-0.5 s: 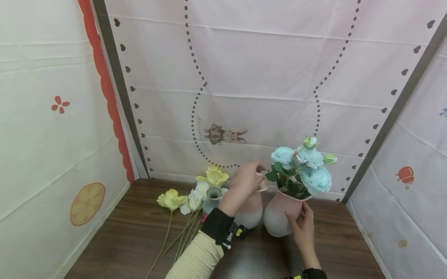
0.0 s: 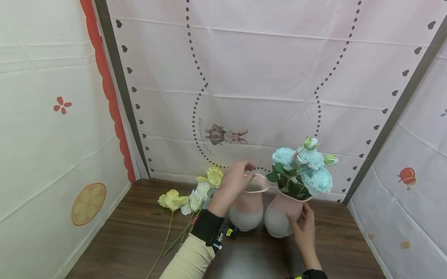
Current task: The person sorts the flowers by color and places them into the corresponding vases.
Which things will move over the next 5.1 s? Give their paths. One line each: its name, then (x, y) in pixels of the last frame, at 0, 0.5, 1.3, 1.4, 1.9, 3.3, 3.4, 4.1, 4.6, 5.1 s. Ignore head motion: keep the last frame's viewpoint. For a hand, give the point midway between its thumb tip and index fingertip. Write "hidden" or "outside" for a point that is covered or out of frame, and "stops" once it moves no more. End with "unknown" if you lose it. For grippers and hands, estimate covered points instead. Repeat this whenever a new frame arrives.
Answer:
yellow artificial flower: (172, 201) (172, 201) (172, 201) (172, 201) (172, 201) (172, 201) (172, 201) (186, 195) (185, 189) (189, 177)
left hand: (245, 170) (230, 168) (194, 173) (189, 174) (177, 189) (162, 224) (162, 225) (161, 226) (158, 219) (157, 208)

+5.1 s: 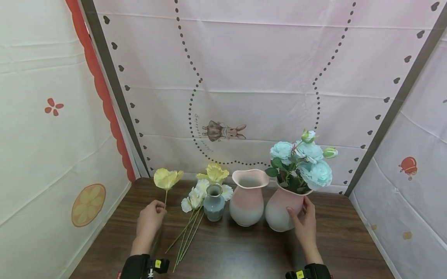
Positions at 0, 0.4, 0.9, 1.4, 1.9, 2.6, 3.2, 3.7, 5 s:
yellow artificial flower: (168, 181) (168, 173) (172, 159) (183, 146) (198, 134) (220, 109) (234, 114) (245, 120) (262, 174)
left hand: (156, 207) (158, 200) (166, 188) (180, 179) (196, 169) (221, 149) (232, 149) (239, 155) (229, 172)

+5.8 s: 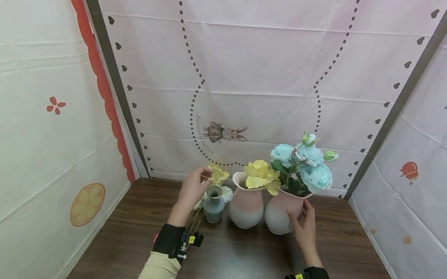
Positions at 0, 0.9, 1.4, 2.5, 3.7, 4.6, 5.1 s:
left hand: (204, 176) (191, 192) (186, 202) (183, 214) (182, 220) (184, 219) (184, 214)

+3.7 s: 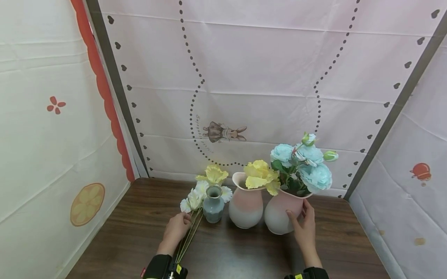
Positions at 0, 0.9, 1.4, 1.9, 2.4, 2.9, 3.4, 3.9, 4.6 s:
yellow artificial flower: (214, 175) (213, 174) (213, 171) (212, 168) (218, 164) (218, 150) (213, 130) (208, 116) (206, 101)
left hand: (181, 220) (183, 220) (183, 214) (182, 212) (181, 209) (181, 202) (183, 192) (189, 186) (203, 176)

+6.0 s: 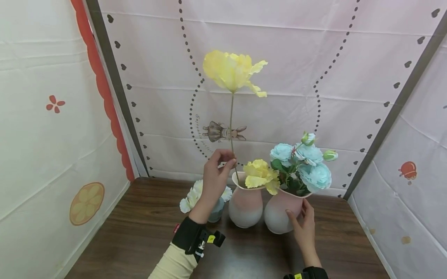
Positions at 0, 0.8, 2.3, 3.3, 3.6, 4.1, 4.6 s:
yellow artificial flower: (232, 74) (231, 84) (247, 147) stops
left hand: (226, 157) (230, 161) (201, 184) (180, 205) (178, 212) (176, 220) (177, 224)

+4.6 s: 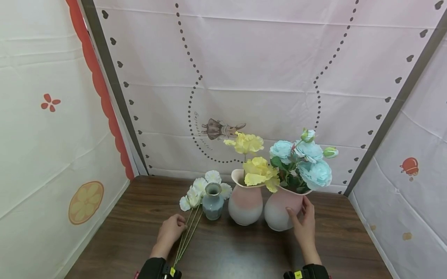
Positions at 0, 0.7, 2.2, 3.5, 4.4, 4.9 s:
white artificial flower: (191, 198) (190, 197) (182, 177) (197, 143) (202, 146) (209, 156)
left hand: (176, 223) (176, 224) (168, 206) (192, 169) (198, 169) (203, 176)

